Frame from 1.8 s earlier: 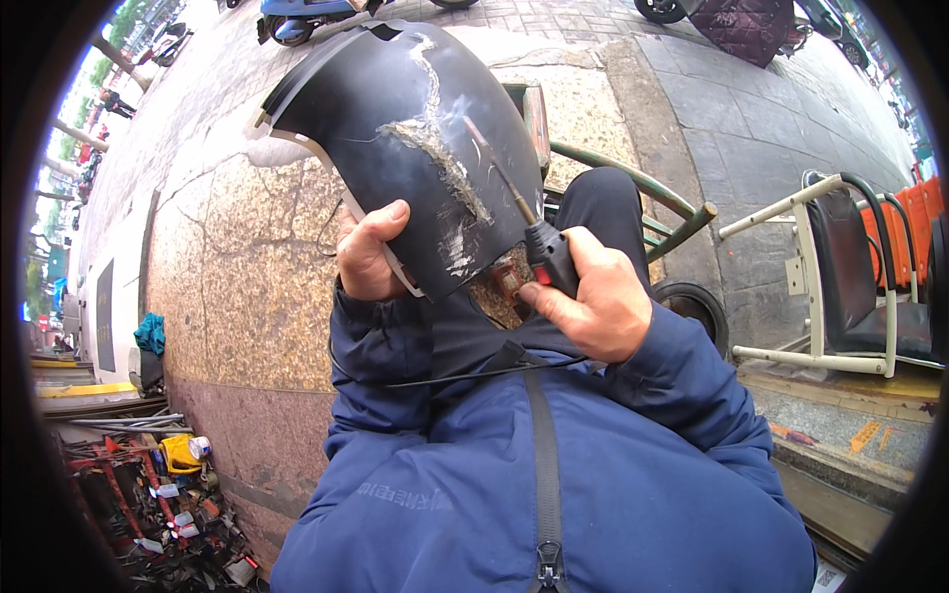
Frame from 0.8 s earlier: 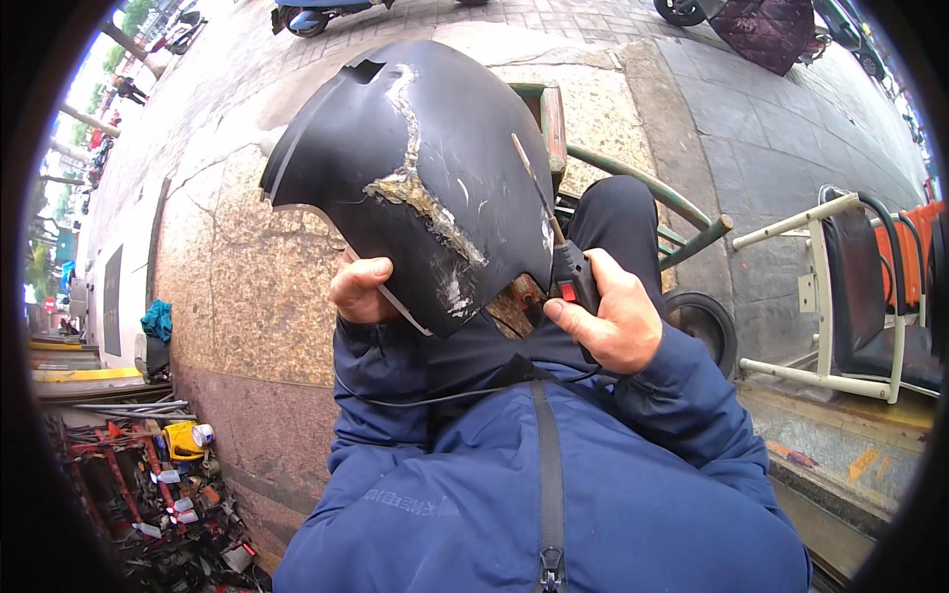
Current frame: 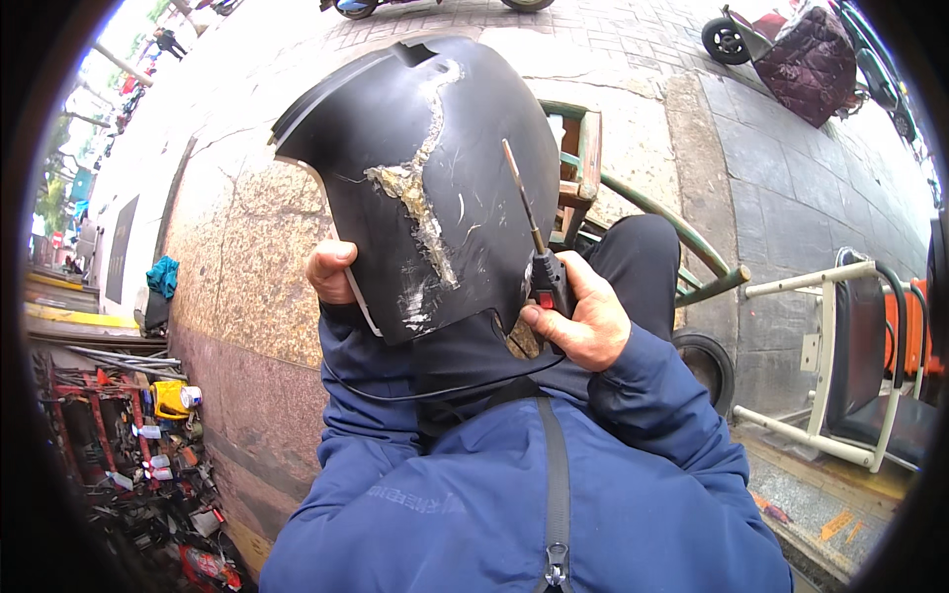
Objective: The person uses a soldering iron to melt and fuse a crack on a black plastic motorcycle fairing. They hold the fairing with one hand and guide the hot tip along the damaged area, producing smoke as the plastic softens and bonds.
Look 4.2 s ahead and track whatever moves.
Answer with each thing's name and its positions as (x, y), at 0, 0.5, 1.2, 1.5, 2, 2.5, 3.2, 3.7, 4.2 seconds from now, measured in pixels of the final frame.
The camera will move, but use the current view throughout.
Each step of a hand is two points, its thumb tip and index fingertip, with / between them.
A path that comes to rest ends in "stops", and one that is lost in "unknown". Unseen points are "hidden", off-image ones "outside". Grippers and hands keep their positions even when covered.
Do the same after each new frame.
black plastic motorcycle fairing: (430, 181) (408, 156) (391, 150) (388, 153) (385, 153) (385, 152) (382, 154) (379, 154) (374, 152)
corded soldering iron with red switch: (546, 274) (506, 259) (484, 255) (477, 263) (471, 263) (470, 259) (470, 254) (469, 250) (463, 237)
left hand: (335, 254)/(399, 189) (281, 257)/(340, 176) (391, 270)/(369, 194) (376, 267)/(355, 199) (369, 264)/(360, 209) (356, 260)/(364, 221) (354, 258)/(361, 221) (349, 261)/(351, 211) (338, 266)/(342, 214)
right hand: (524, 317)/(537, 281) (476, 305)/(491, 267) (457, 300)/(474, 265) (457, 302)/(476, 265) (454, 303)/(467, 264) (454, 297)/(469, 261) (454, 293)/(471, 262) (454, 287)/(474, 258) (450, 277)/(463, 243)

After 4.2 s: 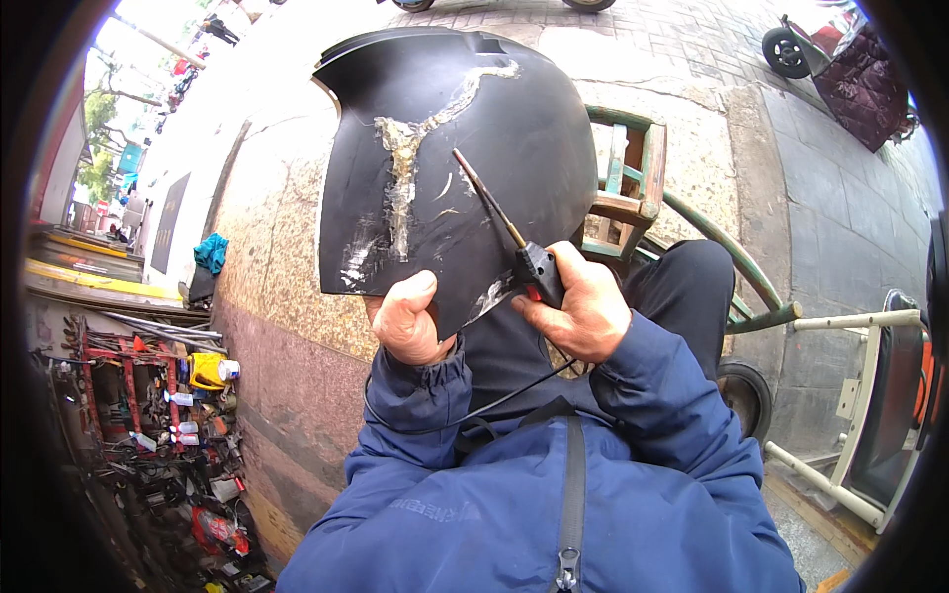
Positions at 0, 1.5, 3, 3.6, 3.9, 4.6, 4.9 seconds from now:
corded soldering iron with red switch: (535, 265) (533, 262) (535, 260) (527, 281) (528, 280) (530, 282) (524, 289)
right hand: (519, 305)/(535, 271) (519, 301)/(533, 268) (520, 298)/(534, 265) (509, 316)/(523, 282) (510, 317)/(528, 283) (513, 320)/(529, 286) (508, 325)/(522, 290)

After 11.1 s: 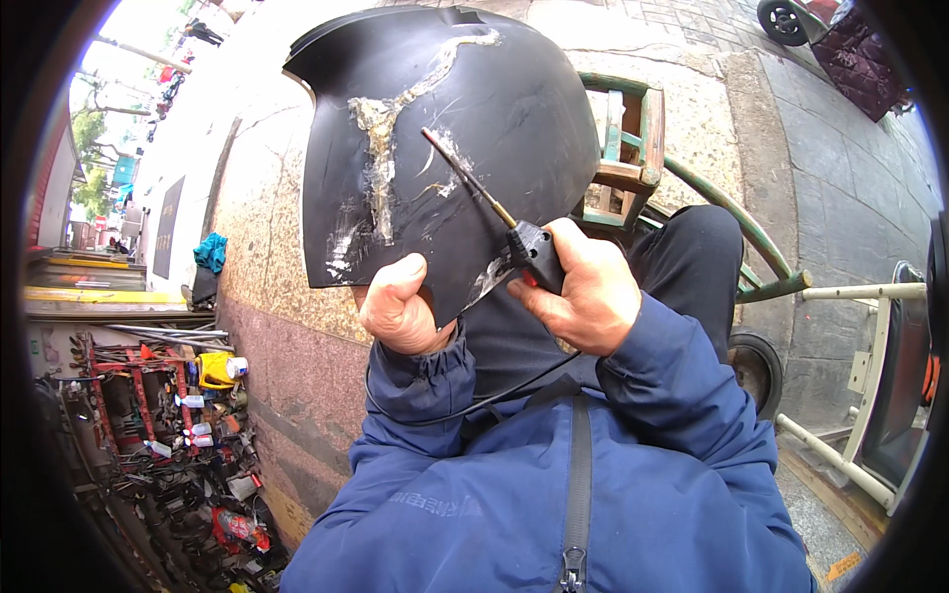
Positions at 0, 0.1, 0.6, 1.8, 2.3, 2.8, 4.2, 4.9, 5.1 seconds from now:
black plastic motorcycle fairing: (429, 144) (429, 144) (429, 143) (430, 144) (432, 144) (437, 144) (448, 150) (510, 133) (562, 160)
corded soldering iron with red switch: (532, 246) (534, 242) (527, 251) (536, 244) (527, 260) (531, 276) (570, 250) (710, 215) (741, 227)
left hand: (391, 271)/(407, 204) (393, 269)/(405, 203) (390, 266)/(406, 204) (395, 265)/(405, 209) (395, 265)/(404, 207) (398, 261)/(408, 210) (315, 165)/(374, 114) (420, 196)/(488, 132) (512, 244)/(548, 165)
right hand: (519, 287)/(536, 249) (523, 283)/(540, 245) (517, 291)/(533, 252) (526, 282)/(542, 244) (516, 299)/(533, 261) (514, 313)/(531, 277) (532, 279)/(544, 258) (665, 223)/(674, 209) (707, 232)/(712, 224)

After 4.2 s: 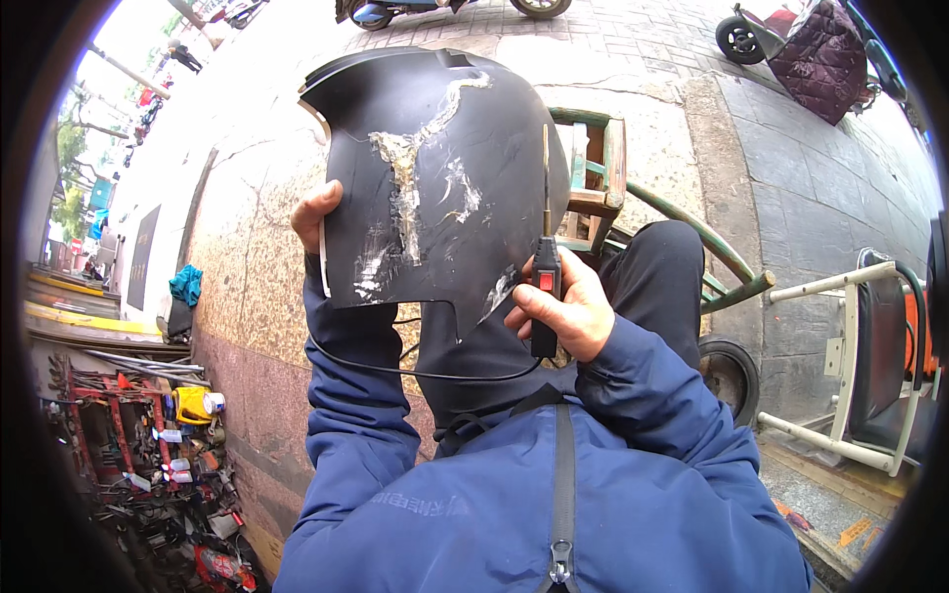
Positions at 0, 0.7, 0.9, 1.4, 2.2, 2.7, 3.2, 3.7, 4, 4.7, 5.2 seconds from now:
black plastic motorcycle fairing: (437, 178) (494, 161) (538, 184) (588, 236) (597, 251) stops
corded soldering iron with red switch: (547, 264) (669, 224) (698, 232) (704, 366) (670, 382) stops
left hand: (318, 187)/(371, 144) (420, 214)/(477, 160) (499, 256)/(526, 189) (593, 338)/(610, 284) (601, 345)/(622, 310) (604, 347)/(624, 312) (602, 345)/(622, 310) stops
right hand: (515, 291)/(523, 273) (629, 233)/(636, 222) (668, 239)/(671, 233) (674, 388)/(688, 375) (642, 410)/(667, 405) (642, 411)/(670, 404) (644, 410)/(671, 404) (640, 414)/(667, 407) (644, 410)/(670, 404) stops

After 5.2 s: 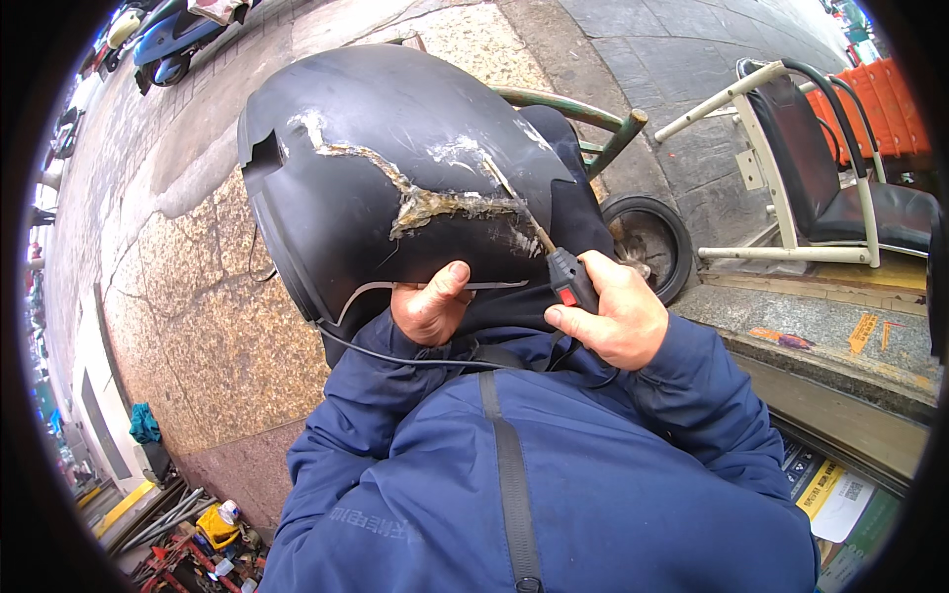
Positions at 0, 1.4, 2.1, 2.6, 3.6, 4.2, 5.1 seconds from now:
corded soldering iron with red switch: (568, 271) (565, 263) (570, 256) (572, 250) (573, 247) (564, 262) (566, 263)
right hand: (546, 318)/(575, 290) (550, 311)/(580, 288) (554, 303)/(584, 277) (556, 297)/(586, 269) (557, 295)/(587, 270) (549, 309)/(577, 282) (553, 310)/(580, 283)

